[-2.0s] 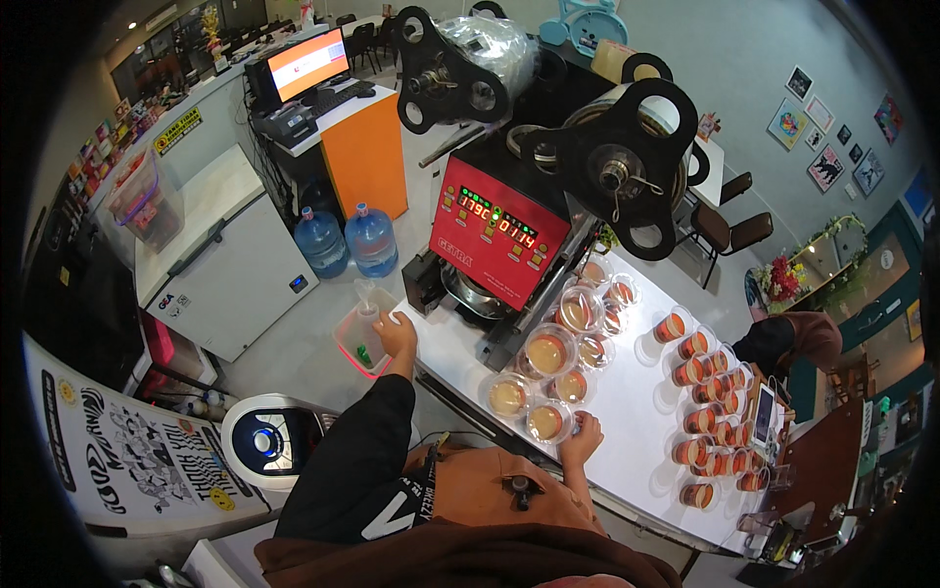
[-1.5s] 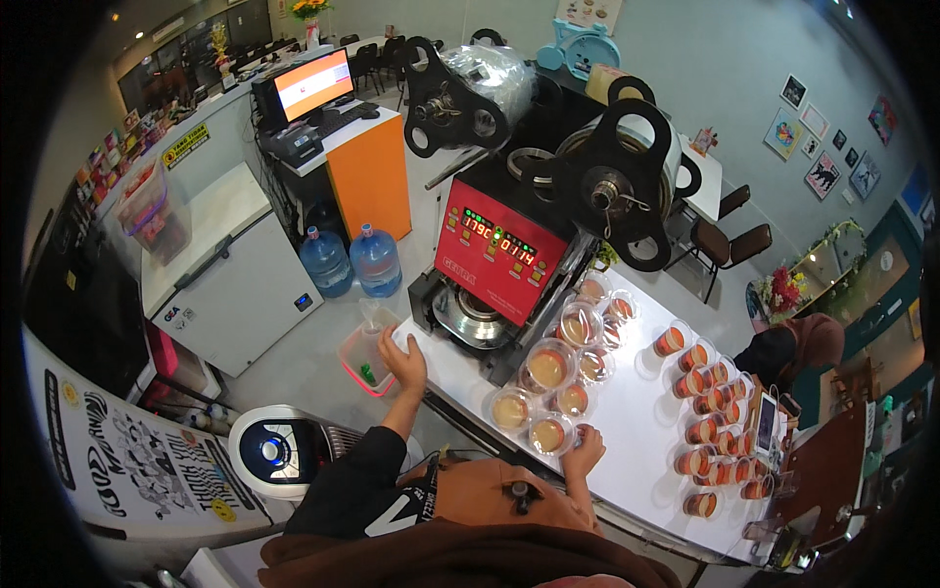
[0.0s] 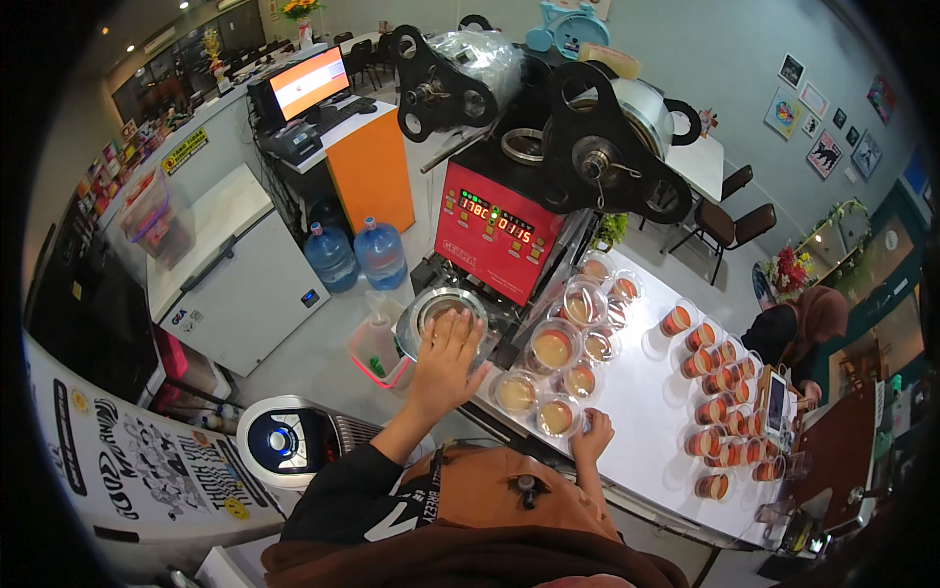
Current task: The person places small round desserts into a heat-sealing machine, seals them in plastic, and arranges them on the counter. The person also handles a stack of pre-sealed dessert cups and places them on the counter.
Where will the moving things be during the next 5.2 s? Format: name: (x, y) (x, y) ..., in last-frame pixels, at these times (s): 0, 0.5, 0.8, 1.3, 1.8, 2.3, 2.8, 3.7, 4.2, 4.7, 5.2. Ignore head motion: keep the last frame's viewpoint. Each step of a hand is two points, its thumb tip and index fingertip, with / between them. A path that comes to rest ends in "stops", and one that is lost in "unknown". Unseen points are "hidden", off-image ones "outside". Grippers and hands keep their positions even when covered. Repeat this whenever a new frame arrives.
strip of clear plastic film: hidden hidden hidden hidden (546, 288) (545, 282) (542, 293) (500, 239) (500, 224) (506, 219) (509, 216)
left hand: (485, 362)/(474, 321) (482, 357)/(477, 328) (509, 344)/(511, 315) (514, 336)/(511, 331) (501, 350)/(500, 346) (518, 344)/(512, 330) (483, 330)/(482, 324) (445, 232)/(421, 200) (460, 201)/(436, 173) (454, 194)/(466, 166) (453, 195)/(463, 164)
right hand: (581, 418)/(586, 413) (581, 417)/(586, 413) (580, 418)/(585, 413) (579, 416)/(584, 413) (578, 416)/(584, 413) (628, 258)/(647, 220) (647, 115)/(623, 104) (566, 274)/(568, 262) (540, 286)/(536, 257) (538, 298)/(537, 268) (634, 405)/(647, 397)

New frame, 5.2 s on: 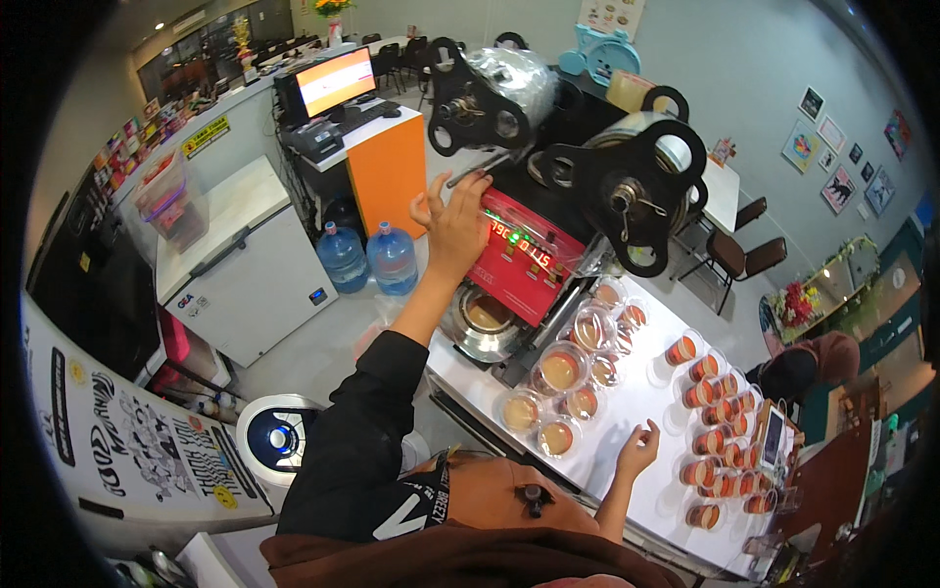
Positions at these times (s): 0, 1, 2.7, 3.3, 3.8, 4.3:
right hand: (633, 431)/(646, 424) (611, 456)/(634, 446) (610, 459)/(633, 449) unknown

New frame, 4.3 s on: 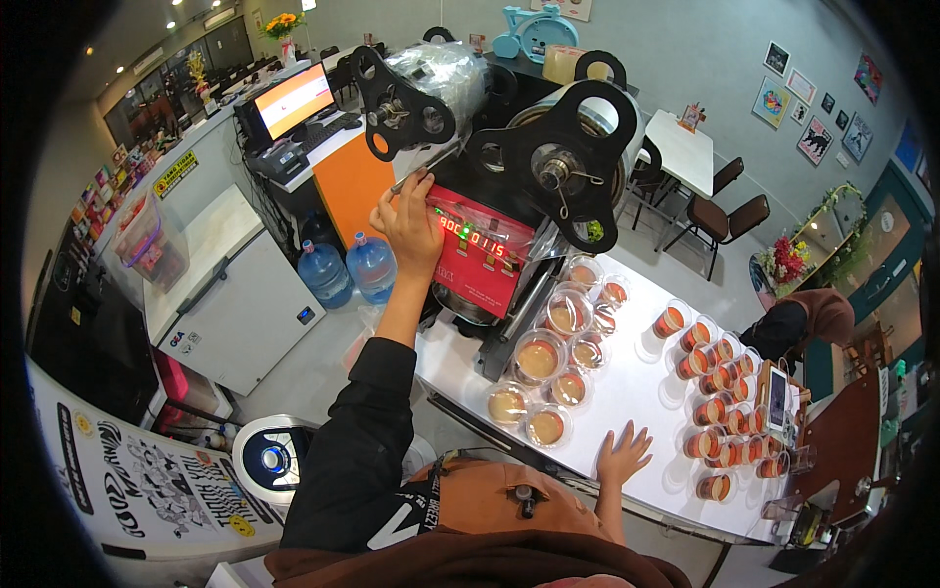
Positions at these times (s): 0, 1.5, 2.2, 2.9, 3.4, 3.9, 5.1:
clear plastic dessert cup: hidden hidden hidden hidden hidden (459, 302) (445, 334)

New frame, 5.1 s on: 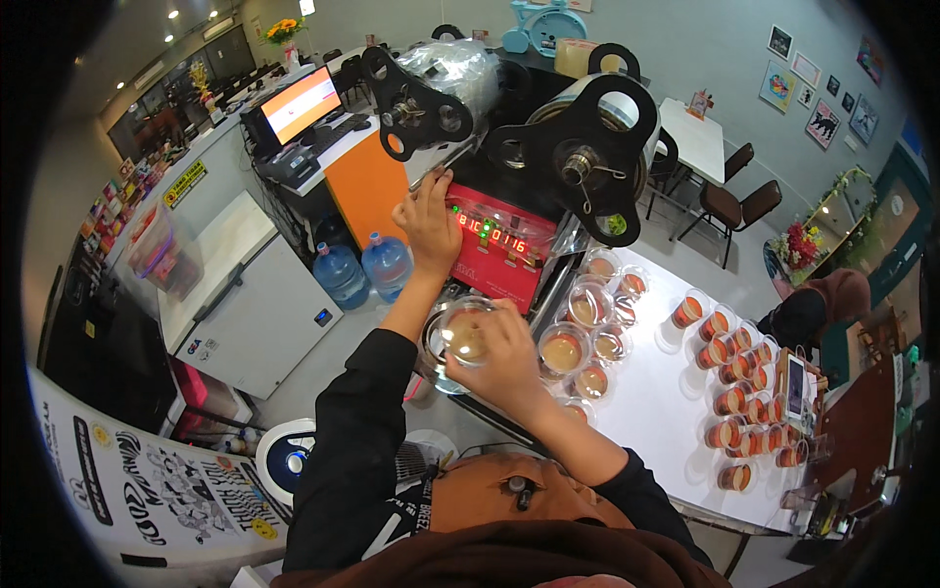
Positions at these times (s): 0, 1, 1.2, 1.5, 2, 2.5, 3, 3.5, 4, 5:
clear plastic dessert cup: (470, 332) (607, 263) (609, 263) (605, 274) stops
strip of clear plastic film: (504, 226) (512, 224) (511, 225) (515, 238) (524, 319) (532, 325) (541, 331) (540, 327) (542, 327) (537, 332)
left hand: (445, 211)/(448, 172) (450, 210)/(451, 173) (452, 209)/(452, 172) (458, 225)/(454, 193) (500, 347)/(496, 336) (514, 359)/(512, 336) (521, 356)/(517, 337) (513, 333)/(511, 322) (512, 328)/(508, 319) (510, 338)/(501, 327)
right hand: (457, 352)/(473, 321) (599, 270)/(618, 254) (607, 254)/(624, 241) (609, 270)/(615, 266) (554, 306)/(568, 284) (554, 334)/(566, 307) (558, 323)/(570, 294) (554, 319)/(575, 285) (560, 326)/(573, 311) (574, 297)/(553, 302)

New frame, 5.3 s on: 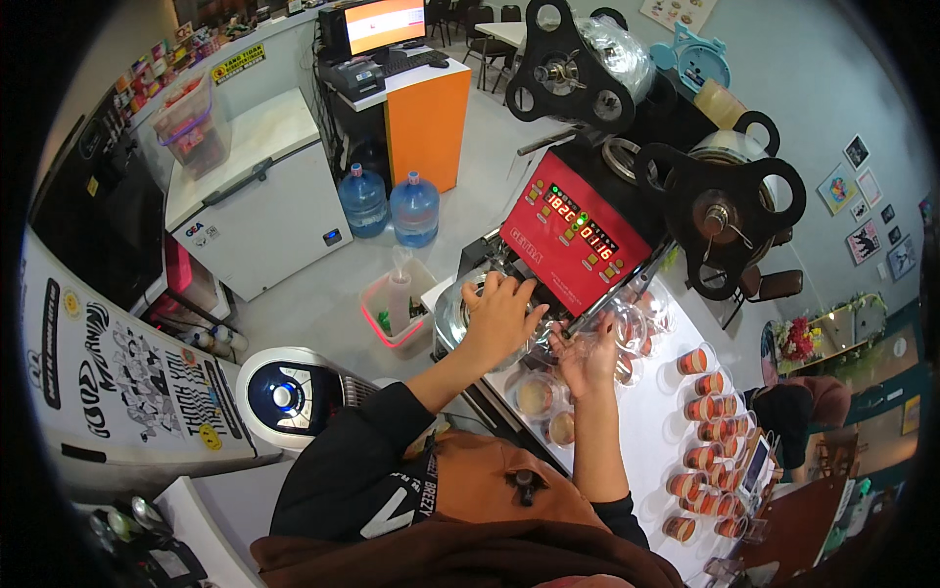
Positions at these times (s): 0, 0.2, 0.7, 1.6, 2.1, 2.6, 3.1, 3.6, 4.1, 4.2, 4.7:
strip of clear plastic film: (558, 331) (560, 332) (554, 328) (581, 319) (611, 301) (612, 297) (616, 298) (613, 289) (617, 284) (620, 285) (611, 299)
left hand: (540, 310)/(531, 286) (541, 311)/(536, 294) (543, 297)/(543, 288) (519, 274)/(515, 268) (516, 269)/(510, 261) (543, 309)/(537, 291) (580, 345)/(576, 329) (573, 336)/(569, 332) (559, 314)/(557, 309) (551, 301)/(551, 285) (505, 249)/(526, 204)
right hand: (612, 311)/(585, 307) (616, 308)/(592, 300) (609, 303)/(584, 300) (623, 293)/(621, 279) (622, 277)/(617, 271) (621, 288)/(619, 283) (620, 284)/(616, 280) (622, 274)/(616, 275) (621, 269)/(617, 271) (625, 270)/(621, 270) (611, 306)/(628, 291)

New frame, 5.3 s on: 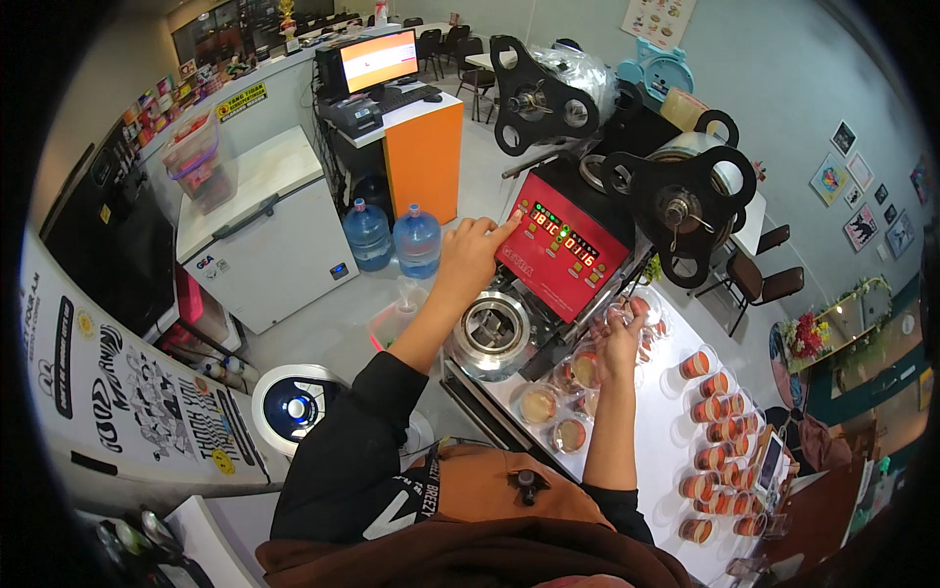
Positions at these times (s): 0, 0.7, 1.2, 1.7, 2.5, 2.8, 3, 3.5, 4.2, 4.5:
left hand: (483, 249)/(518, 217) (486, 275)/(470, 260) (484, 272)/(473, 246) (475, 281)/(479, 265) (493, 277)/(494, 270) (490, 270)/(492, 264) (484, 268)/(484, 260) (497, 257)/(518, 224) (495, 248)/(519, 220) (496, 248)/(517, 220)
right hand: (610, 314)/(627, 300) (511, 347)/(512, 338) (517, 347)/(520, 338) (519, 348)/(523, 338) (510, 356)/(513, 345) (507, 357)/(510, 347) (508, 358)/(512, 348) (503, 363)/(506, 353) (698, 238)/(737, 210) (693, 235)/(737, 210)

